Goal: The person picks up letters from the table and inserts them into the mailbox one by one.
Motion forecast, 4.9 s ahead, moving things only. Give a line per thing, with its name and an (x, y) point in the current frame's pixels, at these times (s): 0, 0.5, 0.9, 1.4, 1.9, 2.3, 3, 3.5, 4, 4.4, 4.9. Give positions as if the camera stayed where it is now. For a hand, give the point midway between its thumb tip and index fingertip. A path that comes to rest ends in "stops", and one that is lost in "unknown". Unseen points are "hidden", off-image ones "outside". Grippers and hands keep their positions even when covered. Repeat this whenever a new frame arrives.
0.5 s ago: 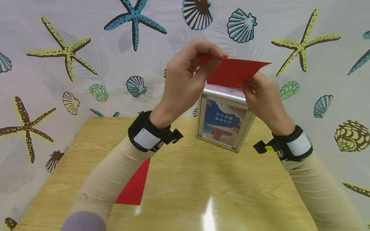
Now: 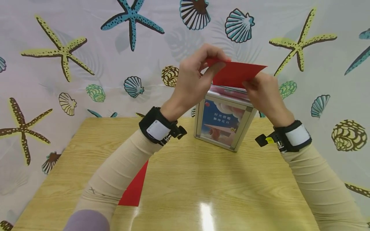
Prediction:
red envelope: (135, 185) (135, 185) (135, 185) (135, 185) (135, 185) (135, 185) (135, 185) (135, 185) (135, 185) (135, 185) (131, 175)
left hand: (224, 65) (231, 61) (229, 67) (230, 67) (227, 69) (227, 69) (224, 84) (199, 111) (172, 148) (155, 158) (138, 160)
right hand: (238, 78) (237, 83) (243, 77) (250, 68) (251, 64) (253, 60) (242, 77) (247, 94) (224, 139) (213, 160) (207, 165)

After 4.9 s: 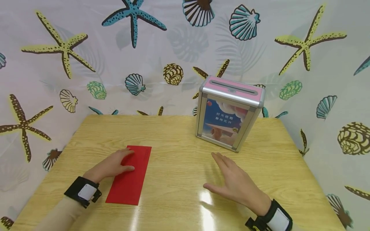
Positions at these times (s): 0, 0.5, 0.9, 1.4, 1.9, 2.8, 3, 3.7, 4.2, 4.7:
red envelope: (130, 175) (152, 173) (172, 176) (187, 179) (186, 179) (194, 163) (196, 157) (207, 150) (206, 149) (203, 153)
left hand: (138, 158) (153, 159) (171, 161) (181, 163) (175, 159) (184, 140) (186, 136) (198, 146) (197, 156) (191, 161)
right hand: (208, 165) (208, 167) (207, 185) (203, 188) (203, 189) (213, 168) (212, 172) (209, 163) (212, 159) (224, 148)

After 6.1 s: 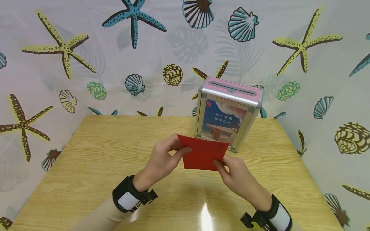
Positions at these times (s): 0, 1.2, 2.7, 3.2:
red envelope: (203, 153) (235, 95) (238, 72) (236, 77)
left hand: (193, 146) (213, 104) (221, 76) (222, 73)
right hand: (210, 157) (242, 87) (256, 67) (250, 74)

